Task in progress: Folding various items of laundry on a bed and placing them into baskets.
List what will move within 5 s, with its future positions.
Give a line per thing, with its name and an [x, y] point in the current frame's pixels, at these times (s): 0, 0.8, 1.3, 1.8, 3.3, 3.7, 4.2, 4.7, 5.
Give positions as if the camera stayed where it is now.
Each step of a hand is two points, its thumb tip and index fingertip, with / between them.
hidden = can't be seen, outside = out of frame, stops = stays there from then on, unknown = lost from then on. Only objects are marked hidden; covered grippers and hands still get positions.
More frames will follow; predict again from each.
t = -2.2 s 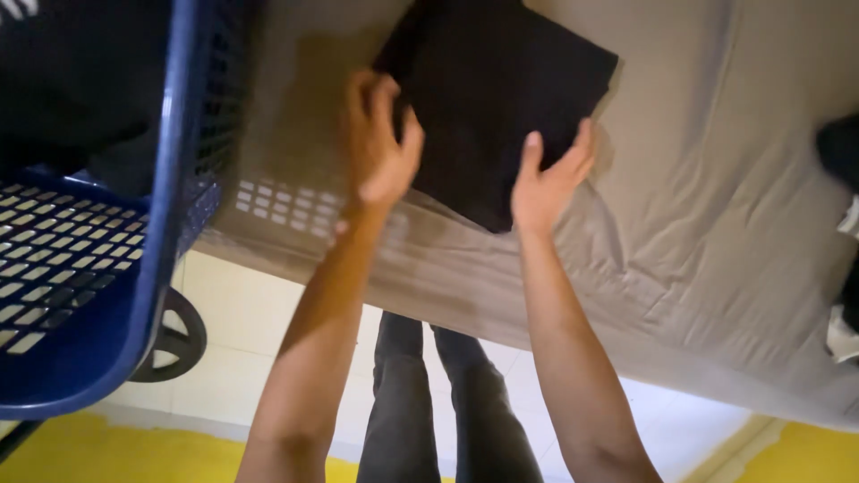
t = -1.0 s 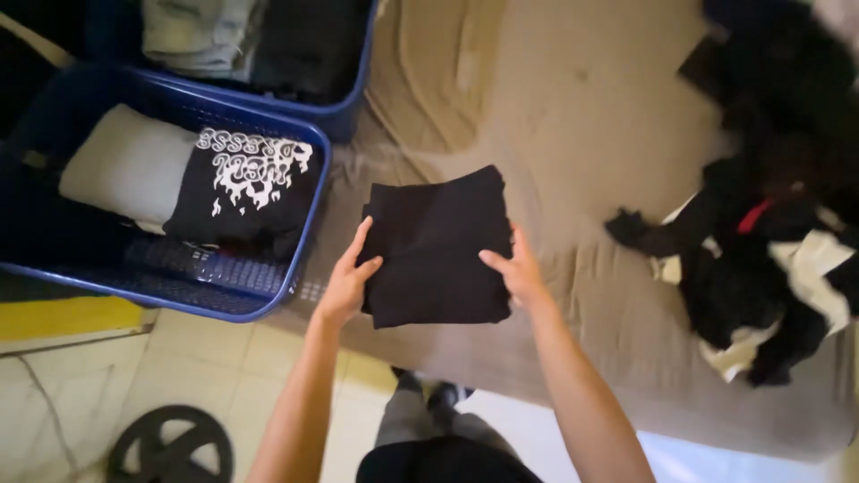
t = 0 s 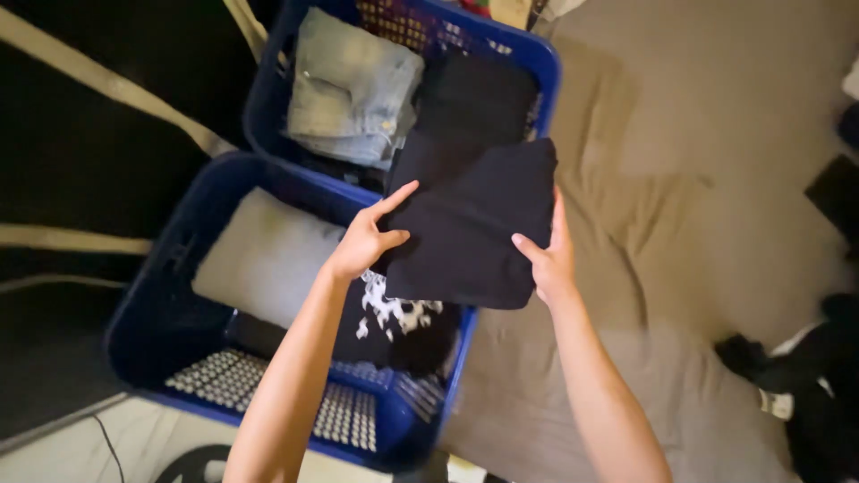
plain black folded garment: [470, 221] [448, 127] [449, 112] [465, 128] stops
black Levi's T-shirt: [799, 360] [799, 360] [799, 360] [799, 360] [799, 360] [766, 364] [805, 370] outside outside
left hand: [406, 240]/[418, 185] [406, 139]/[398, 104] [404, 112]/[404, 86] [532, 199]/[536, 165] [720, 370]/[729, 348] [691, 395]/[690, 364] [740, 414]/[735, 403] [768, 423]/[777, 390] [796, 450]/[822, 389]
right hand: [513, 238]/[551, 185] [474, 149]/[493, 119] [447, 150]/[467, 123] [574, 229]/[597, 207] [759, 405]/[776, 395] [667, 405]/[676, 398] [751, 404]/[729, 399] outside outside

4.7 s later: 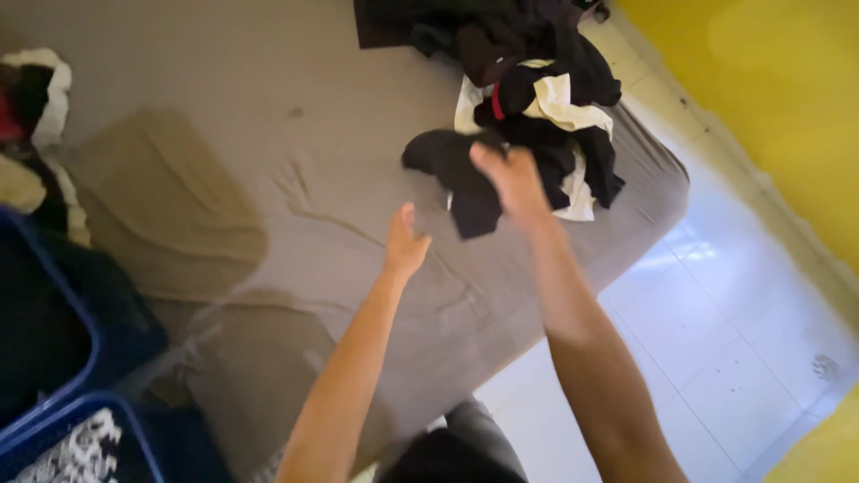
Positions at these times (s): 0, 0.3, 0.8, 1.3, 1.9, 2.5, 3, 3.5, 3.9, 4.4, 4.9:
black Levi's T-shirt: [463, 174] [486, 159] [421, 291] [326, 206] [332, 264] [328, 212] [232, 93] [316, 212] [339, 266] [349, 281] [352, 274]
left hand: [427, 237]/[414, 209] [423, 253]/[377, 208] [399, 227]/[419, 230] [320, 234]/[297, 198] [277, 262]/[262, 260] [155, 214]/[173, 207] outside [257, 311]/[248, 311] [301, 366]/[284, 367] [393, 316]/[389, 302] [441, 292]/[439, 286]
right hand: [478, 151]/[470, 160] [620, 104]/[559, 115] [421, 313]/[411, 237] [379, 278]/[371, 230] [380, 254]/[371, 202] [440, 152]/[429, 130] [447, 54]/outside [436, 248]/[407, 230] [445, 294]/[420, 276] [462, 254]/[465, 246] [461, 238]/[465, 240]

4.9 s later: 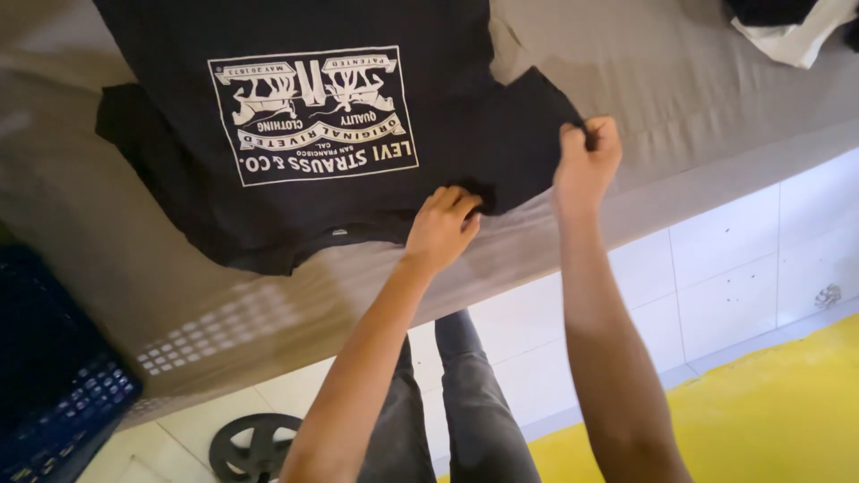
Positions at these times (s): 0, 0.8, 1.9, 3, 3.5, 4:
black Levi's T-shirt: [315, 107] [338, 128] [331, 99] [316, 113] [317, 114] [318, 81]
left hand: [477, 214]/[478, 200] [431, 201]/[410, 154] [185, 173]/[177, 165] [247, 232]/[242, 216] [270, 225]/[254, 208] [307, 194]/[292, 188]
right hand: [567, 128]/[574, 138] [475, 210]/[476, 192] [269, 166]/[269, 161] [204, 123]/[228, 118] [223, 125]/[244, 120] [346, 52]/[362, 56]

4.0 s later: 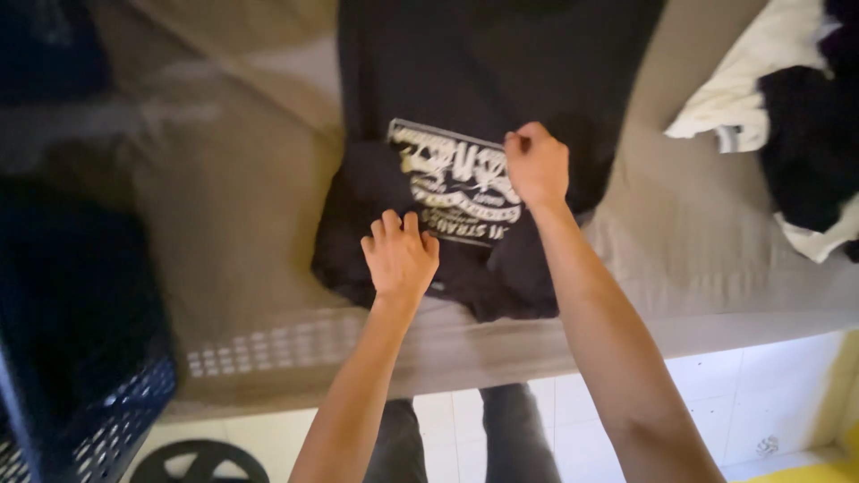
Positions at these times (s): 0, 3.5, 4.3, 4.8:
black Levi's T-shirt: [476, 148] [583, 90] [518, 226] [472, 256]
left hand: [424, 236]/[413, 227] [522, 250]/[516, 243] [459, 303]/[459, 284] [401, 329]/[415, 312]

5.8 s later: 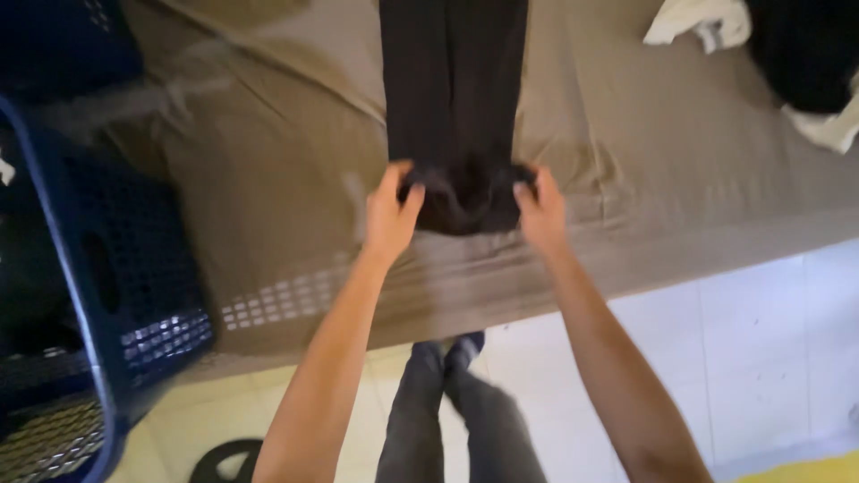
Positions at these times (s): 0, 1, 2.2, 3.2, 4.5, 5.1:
black Levi's T-shirt: [454, 107] [446, 118] [449, 105] [455, 99] outside outside
left hand: [420, 189]/[412, 169] [392, 190]/[399, 166] [409, 55]/[371, 25] [398, 68]/[388, 60] outside outside
right hand: [518, 187]/[521, 170] [482, 199]/[483, 168] [512, 35]/[540, 9] [517, 57]/[535, 45] outside outside

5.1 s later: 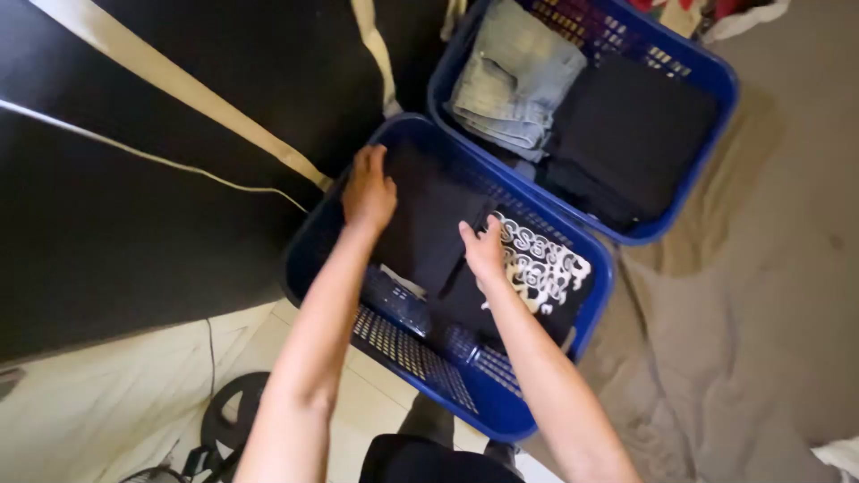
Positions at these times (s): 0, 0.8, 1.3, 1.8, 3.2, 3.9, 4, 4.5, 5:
black Levi's T-shirt: [423, 221] [406, 191] [393, 145] [393, 145] hidden hidden hidden hidden hidden
left hand: [396, 182]/[387, 153] [430, 203]/[423, 166] [606, 276]/[613, 235] [773, 469]/[796, 435] outside outside outside outside outside
right hand: [466, 224]/[483, 208] [459, 234]/[481, 203] [650, 317]/[684, 297] outside outside outside outside outside outside

